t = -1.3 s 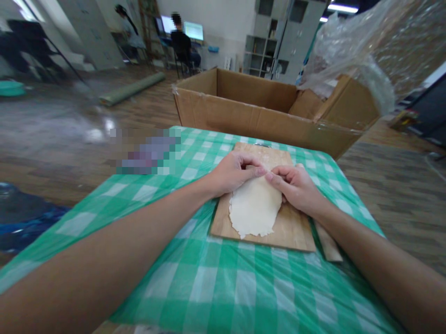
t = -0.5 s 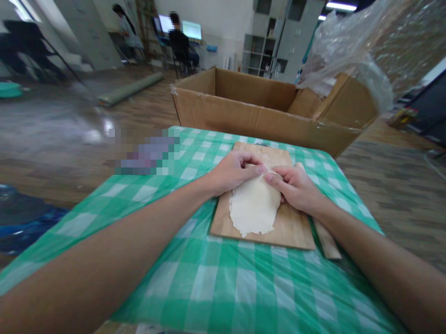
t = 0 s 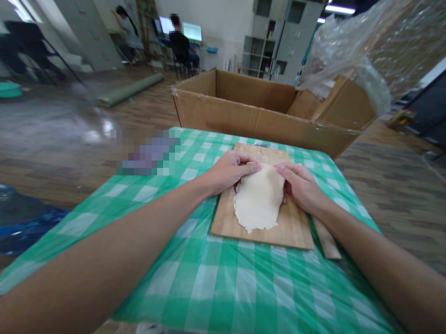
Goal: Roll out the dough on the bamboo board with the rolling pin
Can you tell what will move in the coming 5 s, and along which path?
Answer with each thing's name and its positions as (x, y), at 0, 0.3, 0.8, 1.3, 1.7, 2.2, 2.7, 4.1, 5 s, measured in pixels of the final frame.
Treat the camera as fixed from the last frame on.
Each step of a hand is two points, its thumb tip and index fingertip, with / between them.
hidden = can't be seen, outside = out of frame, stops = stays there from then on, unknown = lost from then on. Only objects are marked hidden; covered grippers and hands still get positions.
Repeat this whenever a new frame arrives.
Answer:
flat white dough sheet: (259, 198) (258, 203) (257, 190) (262, 179) (263, 184) (263, 182) (263, 196) (266, 191) (264, 187)
left hand: (264, 168)/(259, 176) (268, 173)/(264, 178) (262, 165)/(260, 171) (259, 160)/(256, 162) (260, 160)/(256, 167) (263, 158)/(259, 165) (271, 175)/(266, 178) (272, 173)/(270, 178) (275, 173)/(270, 170)
right hand: (273, 167)/(275, 184) (270, 170)/(274, 187) (274, 168)/(273, 184) (279, 163)/(276, 178) (274, 170)/(271, 179) (276, 167)/(273, 179) (270, 175)/(271, 186) (269, 177)/(272, 185) (270, 175)/(267, 177)

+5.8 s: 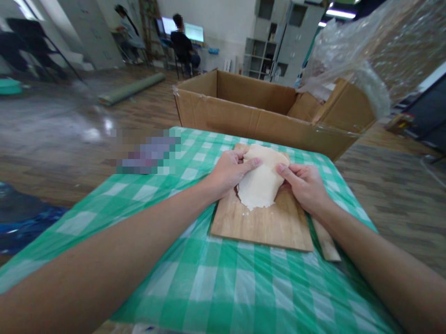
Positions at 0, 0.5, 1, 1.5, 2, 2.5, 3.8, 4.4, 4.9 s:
flat white dough sheet: (262, 177) (270, 185) (269, 181) (268, 177) (264, 176) (269, 175) (267, 169) (269, 171) (268, 176)
left hand: (266, 162)/(263, 160) (275, 175)/(271, 181) (269, 168)/(265, 177) (261, 157)/(263, 166) (271, 167)/(266, 167) (267, 165)/(264, 173) (262, 153)/(263, 159) (268, 163)/(266, 167) (270, 170)/(267, 168)
right hand: (278, 166)/(274, 177) (270, 177)/(272, 178) (273, 174)/(271, 173) (278, 168)/(272, 170) (277, 169)/(270, 175) (274, 172)/(270, 171) (280, 165)/(273, 176) (280, 167)/(272, 167) (271, 177)/(266, 171)

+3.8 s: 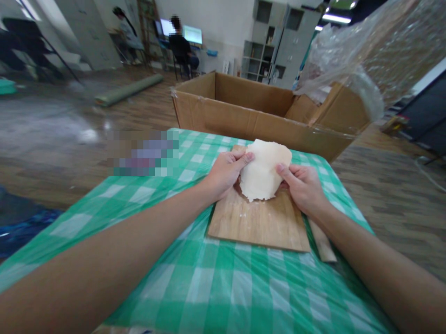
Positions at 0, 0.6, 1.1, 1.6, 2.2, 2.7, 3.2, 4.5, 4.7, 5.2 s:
flat white dough sheet: (264, 171) (266, 173) (265, 177) (267, 170) (270, 174) (271, 177) (266, 174) (267, 173) (268, 171) (264, 175)
left hand: (259, 154)/(260, 161) (265, 164)/(263, 169) (267, 171)/(264, 170) (259, 159)/(260, 166) (272, 177)/(268, 174) (267, 173)/(264, 183) (261, 158)/(260, 171) (264, 166)/(261, 175) (260, 163)/(260, 172) (267, 169)/(264, 169)
right hand: (277, 166)/(270, 177) (277, 168)/(269, 169) (268, 178)/(263, 173) (281, 163)/(274, 171) (268, 179)/(265, 169) (270, 175)/(267, 168) (274, 170)/(270, 173) (271, 171)/(266, 174) (275, 168)/(269, 171) (275, 170)/(268, 169)

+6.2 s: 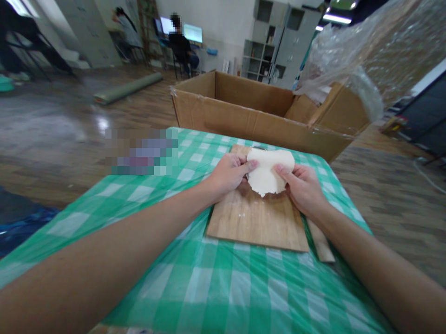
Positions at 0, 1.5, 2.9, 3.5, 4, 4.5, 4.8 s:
left hand: (263, 163)/(261, 170) (262, 162)/(264, 170) (268, 164)/(266, 173) (275, 181)/(269, 180) (268, 174)/(267, 181) (260, 163)/(261, 170) (271, 178)/(268, 176)
right hand: (276, 166)/(270, 170) (276, 166)/(268, 169) (275, 168)/(269, 173) (269, 177)/(263, 178) (269, 172)/(265, 184) (277, 166)/(270, 170) (272, 171)/(267, 175)

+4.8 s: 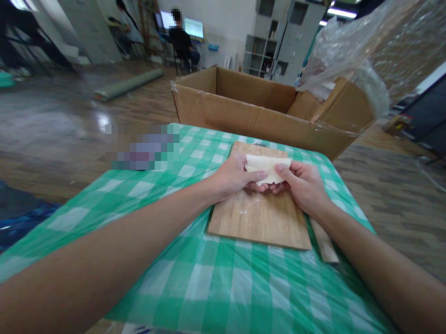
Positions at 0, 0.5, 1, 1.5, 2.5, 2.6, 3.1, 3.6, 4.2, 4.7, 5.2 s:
flat white dough sheet: (268, 169) (273, 169) (269, 168) (269, 163) (257, 187) (256, 188) (264, 189) stops
wooden rolling pin: (321, 234) (321, 234) (321, 234) (321, 234) (321, 234) (321, 234) (321, 234) (309, 206) (270, 175) (268, 177) (273, 184)
left hand: (273, 175)/(270, 174) (275, 183)/(269, 179) (266, 177)/(265, 167) (263, 168)/(269, 156) (259, 181)/(263, 169) (256, 182)/(259, 168) (266, 196)/(265, 173) (250, 199)/(266, 177) (258, 160)/(262, 146) (258, 169)/(253, 162) (258, 179)/(250, 160)
right hand: (274, 168)/(268, 173) (268, 173)/(266, 185) (268, 177)/(263, 173) (272, 173)/(271, 159) (252, 204)/(252, 174) (251, 204)/(252, 174) (264, 187)/(256, 169) (297, 190)/(318, 203) (281, 186)/(281, 184) (279, 173)/(273, 174) (279, 180)/(275, 168)

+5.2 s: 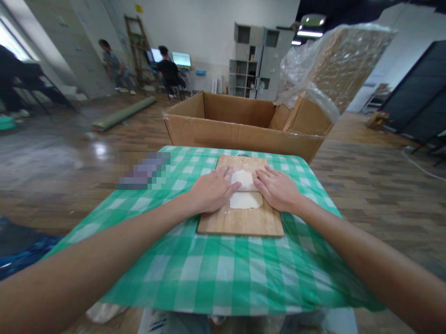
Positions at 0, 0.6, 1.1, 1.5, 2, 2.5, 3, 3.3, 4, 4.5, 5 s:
wooden rolling pin: (246, 186) (244, 186) (242, 175) (244, 188) (242, 192) (243, 180) (242, 177) (243, 188) (244, 182) (243, 173) (241, 192)
left hand: (239, 184)/(233, 170) (237, 185)/(231, 172) (234, 168)/(234, 167) (238, 185)/(233, 173) (238, 200)/(232, 180) (238, 175)/(234, 167) (237, 167)/(236, 165) (234, 185)/(233, 175) (235, 178)/(231, 168) (236, 160)/(229, 151) (232, 196)/(230, 178)
right hand: (256, 183)/(255, 174) (253, 185)/(252, 173) (249, 171)/(246, 166) (253, 185)/(256, 172) (254, 202)/(257, 182) (252, 175)/(253, 166) (250, 171)/(251, 164) (251, 186)/(256, 172) (255, 176)/(251, 168) (252, 165)/(248, 161) (250, 202)/(257, 181)

